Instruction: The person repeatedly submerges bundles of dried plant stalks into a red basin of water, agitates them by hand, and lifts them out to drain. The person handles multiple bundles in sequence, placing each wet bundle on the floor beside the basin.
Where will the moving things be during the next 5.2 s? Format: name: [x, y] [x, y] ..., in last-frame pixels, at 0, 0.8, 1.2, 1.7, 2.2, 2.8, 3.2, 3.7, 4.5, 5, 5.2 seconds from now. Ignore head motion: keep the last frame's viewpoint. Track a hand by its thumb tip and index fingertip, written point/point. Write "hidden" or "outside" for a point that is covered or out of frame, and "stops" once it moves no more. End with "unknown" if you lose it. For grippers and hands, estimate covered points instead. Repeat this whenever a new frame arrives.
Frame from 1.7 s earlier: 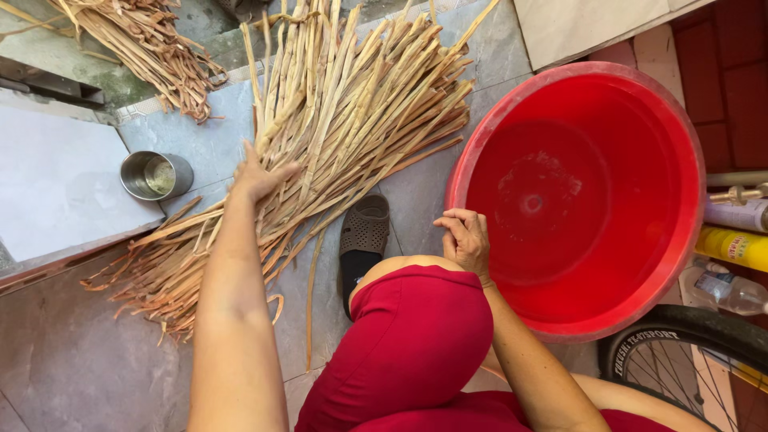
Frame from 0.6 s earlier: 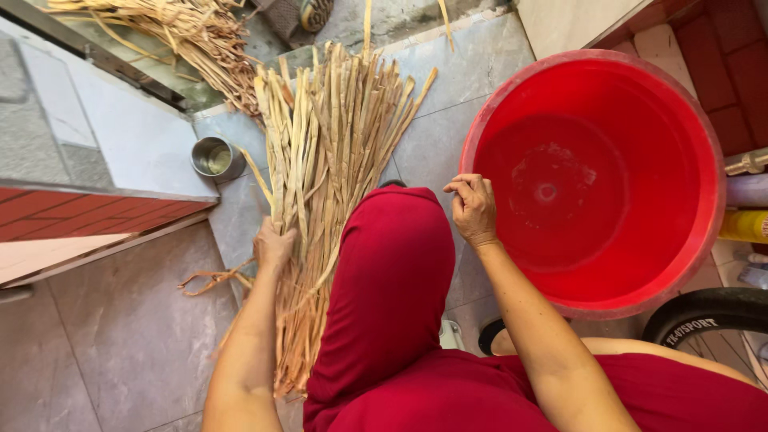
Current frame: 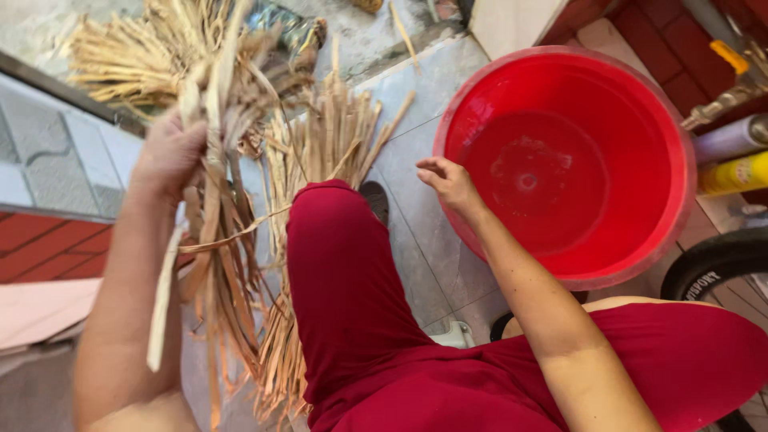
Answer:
bundle of dried plant stalks: [218, 156] [517, 220] [512, 233] [512, 235] [500, 223] [502, 228] [517, 254] [511, 230] [508, 228] [502, 231] [510, 240]
left hand: [219, 123]/[224, 108] [521, 254]/[522, 217] [510, 172]/[475, 172] [530, 166]/[520, 165] [503, 153]/[516, 165] [501, 155]/[518, 168] [518, 197]/[517, 196] [530, 195]/[540, 194] [527, 162]/[537, 170] [521, 161]/[531, 182] [550, 189]/[540, 186]
right hand: [421, 172]/[419, 163] [522, 179]/[530, 173] [508, 190]/[512, 180] [504, 209]/[508, 195] [500, 163]/[530, 153] [507, 172]/[524, 161] [548, 195]/[539, 197] [505, 162]/[544, 135] [518, 166]/[542, 160] [525, 174]/[521, 171] [547, 173]/[534, 176]

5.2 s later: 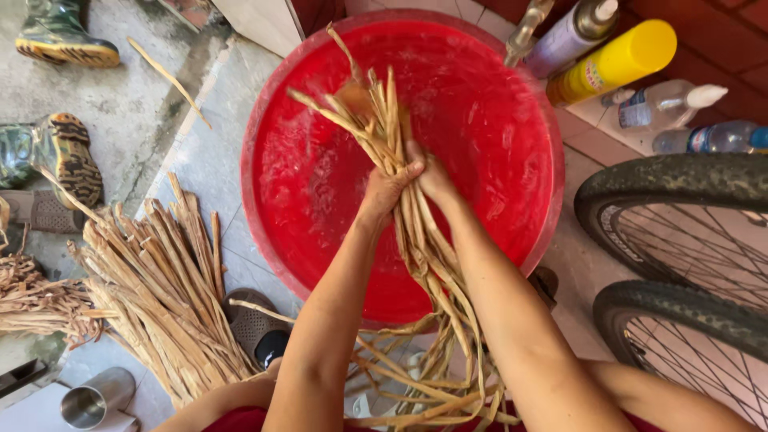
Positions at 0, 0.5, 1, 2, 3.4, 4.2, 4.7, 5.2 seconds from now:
bundle of dried plant stalks: [418, 228] [410, 170] [407, 167] [389, 151] [392, 122] [388, 116] [387, 134] [390, 130]
left hand: [421, 163]/[415, 155] [370, 100]/[355, 80] [388, 155]/[419, 157] [401, 120]/[387, 116] [393, 149]/[418, 145] [428, 169]/[435, 179] [398, 177]/[405, 185] [403, 202]/[405, 193]
right hand: [412, 138]/[406, 138] [391, 174]/[396, 143] [402, 169]/[418, 159] [423, 166]/[422, 141] [410, 137]/[419, 107] [427, 157]/[423, 151] [416, 159]/[408, 163] [399, 192]/[409, 191]

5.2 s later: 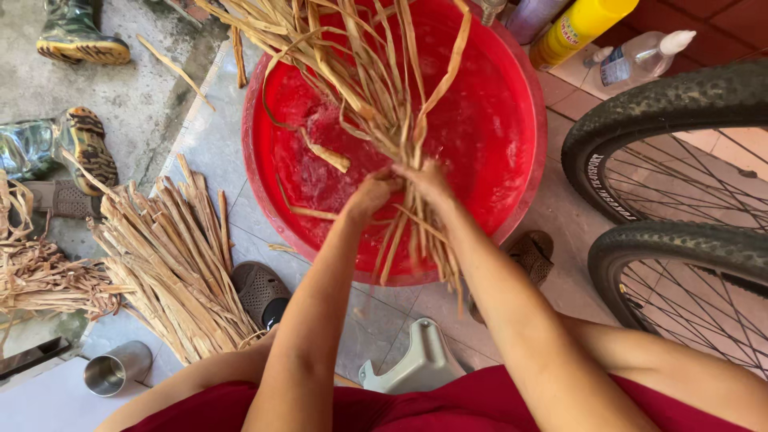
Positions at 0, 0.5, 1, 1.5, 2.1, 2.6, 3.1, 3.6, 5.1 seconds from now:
bundle of dried plant stalks: [382, 108] [385, 96] [390, 94] [393, 92] [409, 105] [402, 92] [414, 88] [400, 113] [379, 129]
left hand: [397, 176]/[399, 170] [397, 165]/[410, 164] [398, 171]/[413, 173] [395, 160]/[418, 169] [405, 174]/[381, 173] [473, 249]/[451, 234] [389, 209]/[396, 201] [391, 12]/outside [418, 163]/[417, 136]
right hand: [393, 168]/[403, 168] [393, 146]/[401, 119] [412, 150]/[410, 149] [406, 147]/[400, 156] [428, 143]/[417, 153] [416, 150]/[414, 156] [430, 147]/[430, 150] [441, 188]/[444, 188] [433, 163]/[419, 148]

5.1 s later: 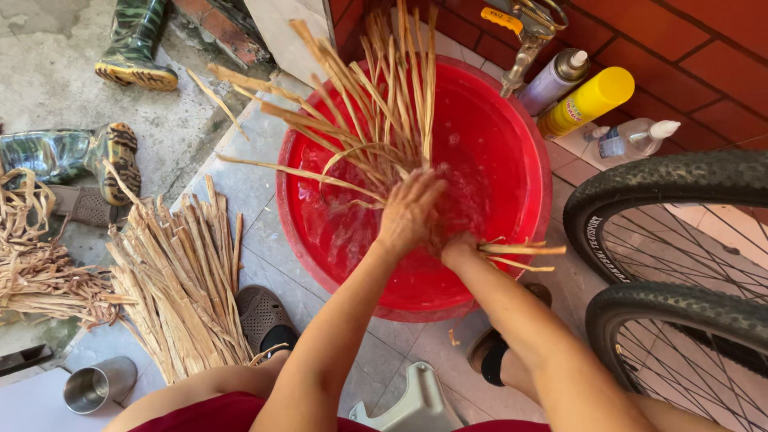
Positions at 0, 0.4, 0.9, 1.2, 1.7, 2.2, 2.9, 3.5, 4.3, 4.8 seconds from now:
bundle of dried plant stalks: [396, 174] [414, 205] [405, 227] [411, 229] [408, 245] [394, 248] stops
left hand: [430, 209]/[432, 184] [442, 220]/[444, 199] [418, 219]/[423, 184] [420, 236]/[416, 216] [410, 157]/[379, 144] [416, 195]/[410, 182] [416, 161]/[405, 154] [351, 147]/[353, 146] [394, 152]/[393, 150] [362, 142]/[363, 142]
right hand: [442, 210]/[430, 196] [496, 228]/[502, 231] [426, 275]/[431, 232] [445, 252]/[444, 250] [463, 276]/[464, 260] [435, 165]/[427, 157] [431, 167]/[435, 162] [436, 173]/[432, 170] [422, 166]/[417, 160] [418, 172]/[410, 165]

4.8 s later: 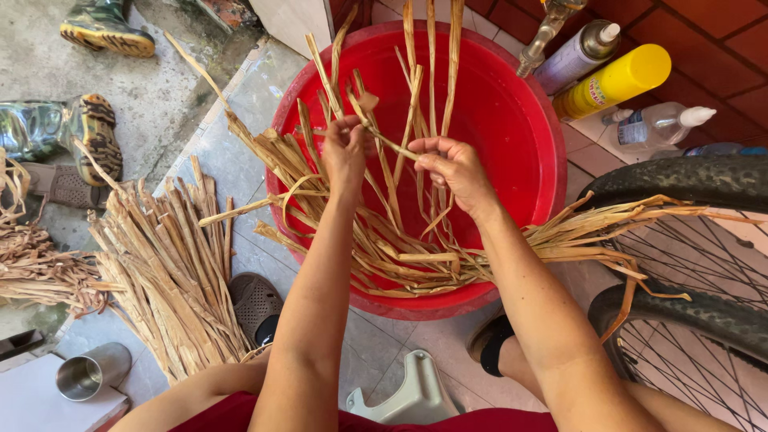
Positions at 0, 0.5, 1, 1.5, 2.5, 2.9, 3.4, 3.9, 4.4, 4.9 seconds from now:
bundle of dried plant stalks: [396, 254] [396, 254] [396, 254] [384, 253] [387, 257] [395, 256] [404, 249] [401, 244] [386, 248] [433, 240]
small scrap of dried stalk: [364, 103] [332, 84] [246, 92] [149, 101] stops
left hand: [359, 121]/[361, 121] [320, 87]/[335, 96] outside/[169, 12] [309, 176]/[301, 170] [330, 64]/[328, 15] [312, 194]/[300, 184] [332, 165]/[333, 143] [305, 191]/[288, 223] [292, 193]/[264, 175] [333, 171]/[301, 164]
right hand: [421, 156]/[412, 149] [394, 183]/[382, 178] [503, 133]/[489, 121] [406, 166]/[421, 142] [427, 124]/[412, 132] [434, 144]/[415, 141] [420, 169]/[407, 156] [434, 134]/[451, 125] [343, 237]/[338, 201] [408, 218]/[406, 206]

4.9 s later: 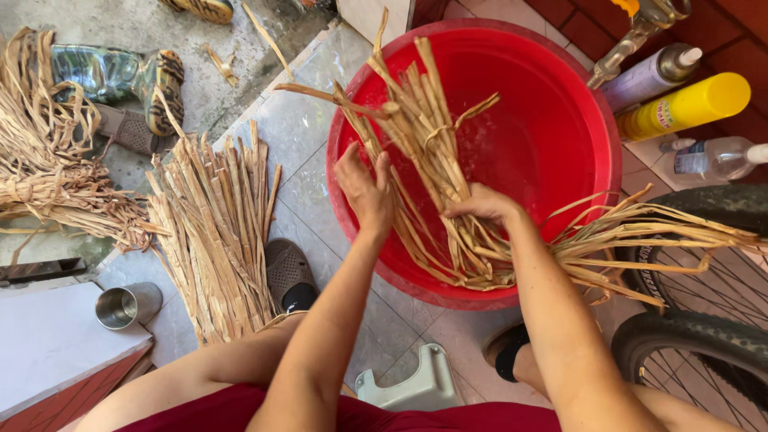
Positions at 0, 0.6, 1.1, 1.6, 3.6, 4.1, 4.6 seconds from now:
bundle of dried plant stalks: [468, 240] [437, 244] [439, 253] [422, 240] [407, 237] [405, 227] [421, 235]
left hand: [385, 155]/[355, 144] [437, 169]/[433, 164] [446, 192]/[447, 183] [440, 200]/[443, 165] [421, 202]/[416, 174] [403, 188]/[389, 155] [424, 176]/[419, 154]
right hand: [445, 215]/[444, 204] [410, 218]/[406, 213] [411, 237]/[411, 225] [520, 141]/[508, 139] unknown

